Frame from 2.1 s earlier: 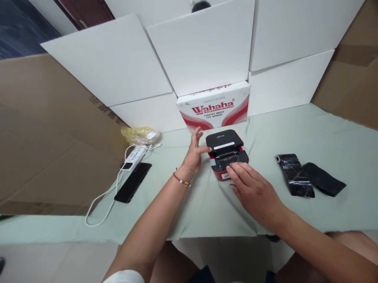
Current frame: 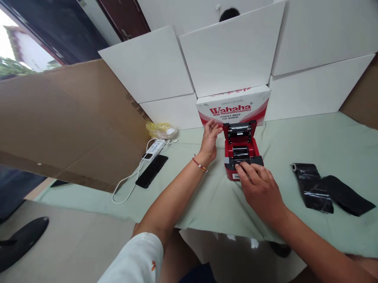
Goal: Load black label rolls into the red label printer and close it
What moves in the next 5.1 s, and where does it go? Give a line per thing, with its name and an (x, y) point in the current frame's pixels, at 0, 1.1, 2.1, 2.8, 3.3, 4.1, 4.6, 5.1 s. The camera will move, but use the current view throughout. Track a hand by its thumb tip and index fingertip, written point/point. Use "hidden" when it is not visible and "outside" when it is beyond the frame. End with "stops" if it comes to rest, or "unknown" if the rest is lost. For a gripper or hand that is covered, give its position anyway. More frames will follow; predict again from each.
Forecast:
glossy black label roll: (240, 152) (239, 150) (274, 179) stops
glossy black label roll: (304, 169) (304, 169) (306, 173) (239, 150) (238, 149) (280, 163) stops
left hand: (221, 129)/(217, 122) (223, 159)/(220, 150) (217, 165)/(218, 169) (238, 179)/(243, 168) (241, 176)/(241, 158) (243, 176)/(246, 167) (243, 173)/(249, 166) (233, 168)/(232, 156)
right hand: (245, 178)/(236, 166) (239, 153)/(238, 149) (306, 174)/(300, 168) (243, 151)/(240, 145) (241, 150)/(240, 148) (241, 118)/(238, 118) (237, 127)/(235, 125) (254, 159)/(239, 154)

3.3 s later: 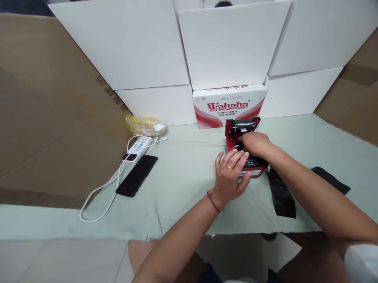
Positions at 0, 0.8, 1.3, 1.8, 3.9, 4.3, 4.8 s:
glossy black label roll: (275, 176) (275, 176) (275, 176) (275, 176) (279, 174) (247, 145) (238, 146)
glossy black label roll: (239, 146) (295, 158) stops
left hand: (251, 173)/(251, 155) (252, 173)/(255, 164) (250, 170)/(257, 163) (241, 165)/(241, 153) (223, 153)/(221, 153) (224, 155)/(221, 153) (236, 167)/(239, 157)
right hand: (243, 147)/(239, 145) (251, 113)/(244, 114) (243, 124)/(238, 121) (260, 155)/(243, 150) (278, 174)/(272, 170) (248, 147)/(244, 143) (239, 148)/(236, 145)

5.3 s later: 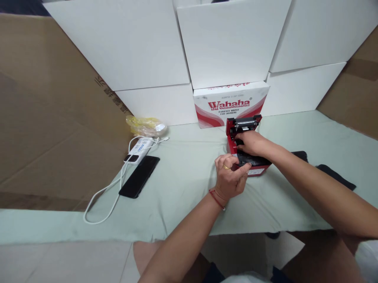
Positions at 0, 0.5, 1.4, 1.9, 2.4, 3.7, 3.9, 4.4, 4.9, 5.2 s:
glossy black label roll: (240, 144) (244, 149) (244, 148) (244, 148) (245, 145) (282, 170) stops
glossy black label roll: (299, 156) (299, 156) (299, 156) (299, 156) hidden hidden (256, 147) (242, 145) (244, 148) (244, 148)
left hand: (246, 170)/(252, 166) (245, 171)/(251, 165) (235, 154)/(219, 136) (228, 152)/(221, 145) (226, 152)/(216, 162) (224, 154)/(220, 156) (223, 154)/(223, 153) (252, 173)/(257, 164) (252, 170)/(259, 161) (252, 169)/(261, 162)
right hand: (240, 147)/(235, 141) (243, 125)/(239, 125) (270, 177)/(246, 165) (255, 146)/(246, 146) (252, 146)/(247, 142) unknown

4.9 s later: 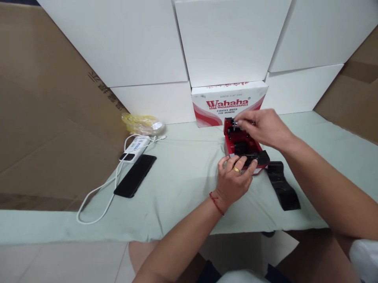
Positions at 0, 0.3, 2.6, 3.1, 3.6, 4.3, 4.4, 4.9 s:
glossy black label roll: (275, 168) (275, 168) (275, 168) (278, 168) (243, 149) stops
glossy black label roll: (241, 148) (241, 148) hidden (298, 161) stops
left hand: (249, 171)/(256, 162) (249, 170)/(257, 163) (233, 154)/(224, 141) (233, 154)/(225, 142) (233, 154)/(224, 143) (232, 155)/(223, 142) (232, 155)/(223, 143) (224, 147)/(218, 137)

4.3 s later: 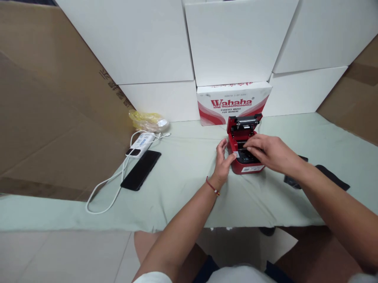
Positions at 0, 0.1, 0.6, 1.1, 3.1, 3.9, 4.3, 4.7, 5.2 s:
glossy black label roll: (243, 145) (244, 146) (244, 146) (244, 146) (302, 140) (278, 164) stops
glossy black label roll: (300, 160) (300, 160) (300, 160) (300, 160) (300, 160) (294, 158) (269, 151) (243, 143) (245, 143)
left hand: (235, 152)/(226, 140) (235, 152)/(227, 140) (228, 144)/(222, 134) (236, 132)/(242, 132) (228, 149)/(221, 155) (231, 153)/(222, 155) (226, 148)/(222, 151) (254, 167)/(256, 157) (252, 165)/(258, 159)
right hand: (248, 147)/(242, 147) (254, 160)/(248, 156) (250, 172)/(243, 160) (254, 173)/(248, 161) (297, 146)/(287, 138) (299, 161)/(291, 156) unknown

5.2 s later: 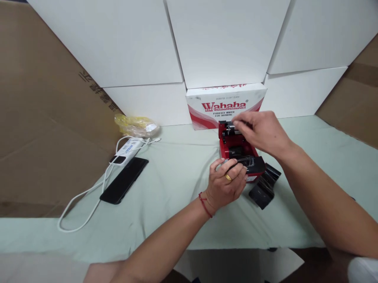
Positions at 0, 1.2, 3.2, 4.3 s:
glossy black label roll: (270, 175) (270, 175) hidden (237, 152)
left hand: (243, 177)/(250, 171) (224, 161)/(218, 143) (227, 160)/(222, 142) (227, 160)/(222, 142)
right hand: (235, 125)/(228, 124) (260, 175)/(236, 165) unknown

